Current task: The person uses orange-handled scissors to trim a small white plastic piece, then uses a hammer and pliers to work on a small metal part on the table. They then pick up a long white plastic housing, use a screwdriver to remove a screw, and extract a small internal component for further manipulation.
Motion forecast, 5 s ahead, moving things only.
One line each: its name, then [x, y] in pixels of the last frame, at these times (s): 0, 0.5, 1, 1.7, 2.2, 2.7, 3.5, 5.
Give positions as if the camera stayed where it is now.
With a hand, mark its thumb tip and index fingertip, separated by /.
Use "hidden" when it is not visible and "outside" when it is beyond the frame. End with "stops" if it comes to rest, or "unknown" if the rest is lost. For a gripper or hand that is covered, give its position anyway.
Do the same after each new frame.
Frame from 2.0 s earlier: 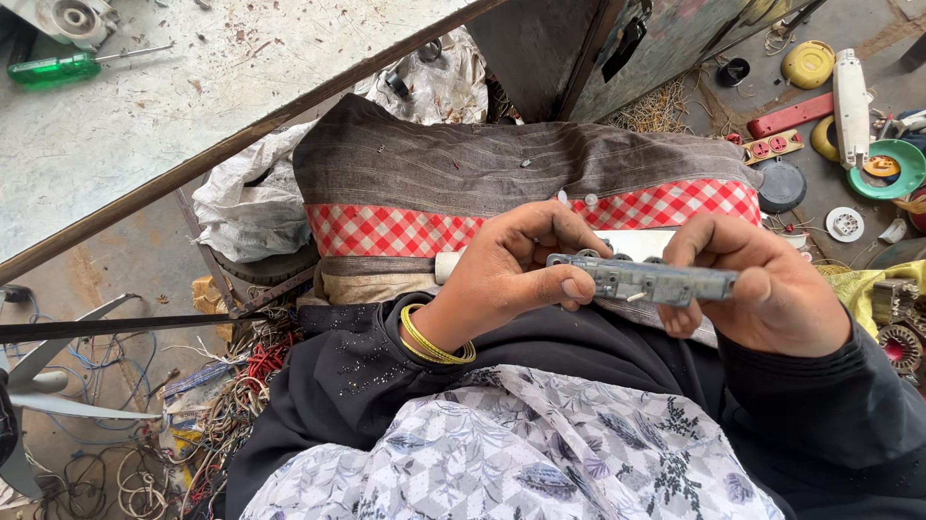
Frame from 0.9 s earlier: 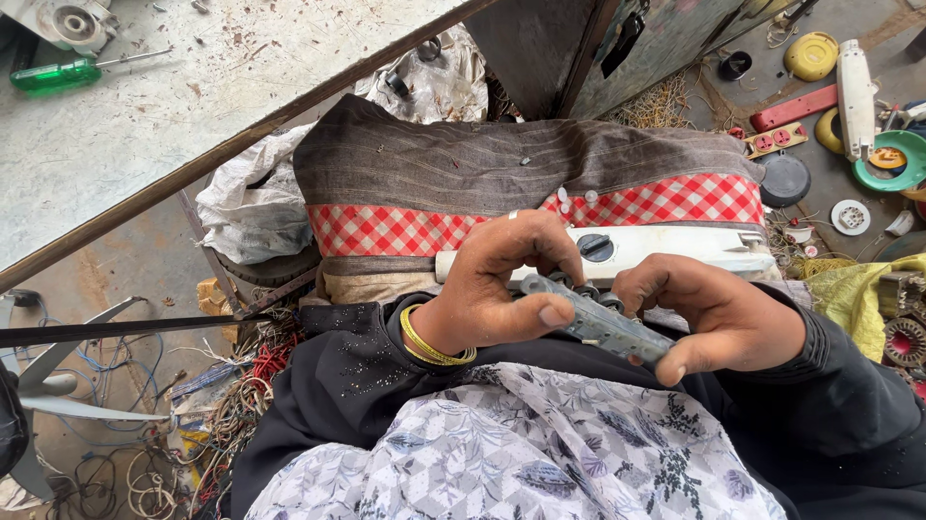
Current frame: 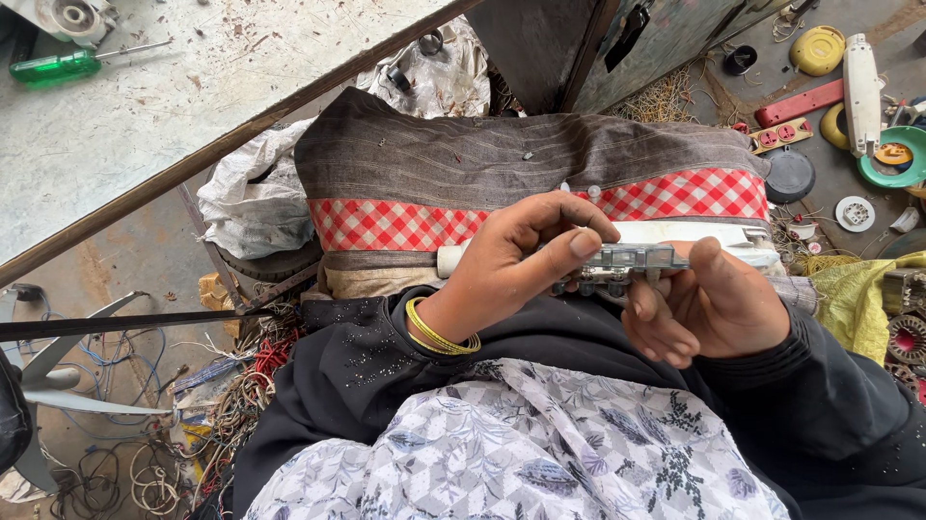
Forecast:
grey push-button switch assembly: [619, 266] [631, 261] [616, 223] outside outside outside outside outside
left hand: [591, 241]/[610, 236] [599, 240]/[634, 236] [599, 273]/[628, 212] outside outside outside outside outside
right hand: [720, 239]/[651, 316] [736, 221]/[674, 306] [715, 180]/[649, 258] outside outside outside outside outside

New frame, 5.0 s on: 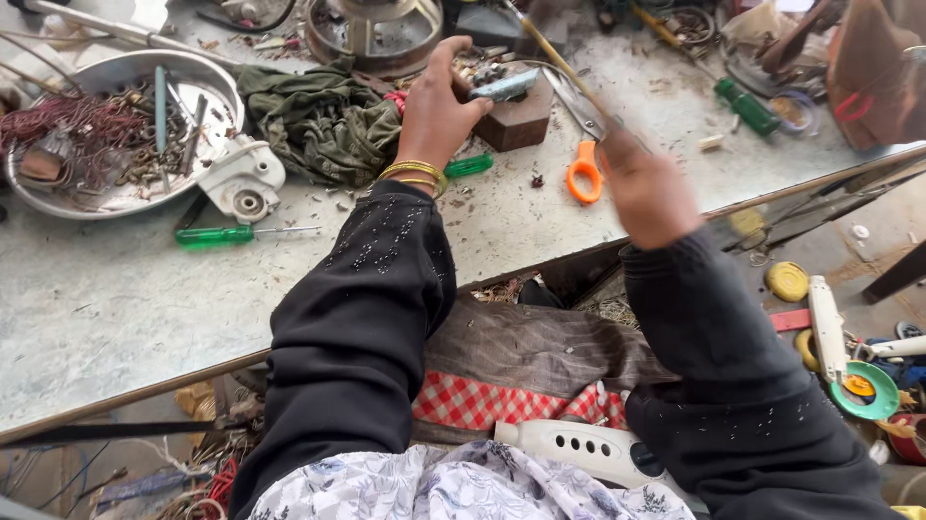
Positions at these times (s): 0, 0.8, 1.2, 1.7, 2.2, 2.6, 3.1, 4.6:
grey push-button switch assembly: [501, 87] [528, 94] [609, 275] [621, 425] [604, 447] [612, 472] outside [600, 512]
dark metal hammer: hidden [642, 107] [710, 168] hidden hidden hidden hidden hidden
narrow grey switch cover strip: hidden hidden hidden [613, 418] [598, 440] [602, 464] [594, 515] outside
left hand: [487, 106]/[466, 42] [507, 89]/[519, 56] [597, 257]/[625, 230] [604, 445]/[608, 418] [603, 476]/[599, 444] [610, 503]/[604, 483] outside outside
right hand: [612, 152]/[613, 93] [661, 154]/[665, 123] [611, 318]/[628, 257] [603, 459]/[620, 421] [599, 481]/[606, 442] outside/[617, 454] outside/[588, 490] outside/[587, 484]

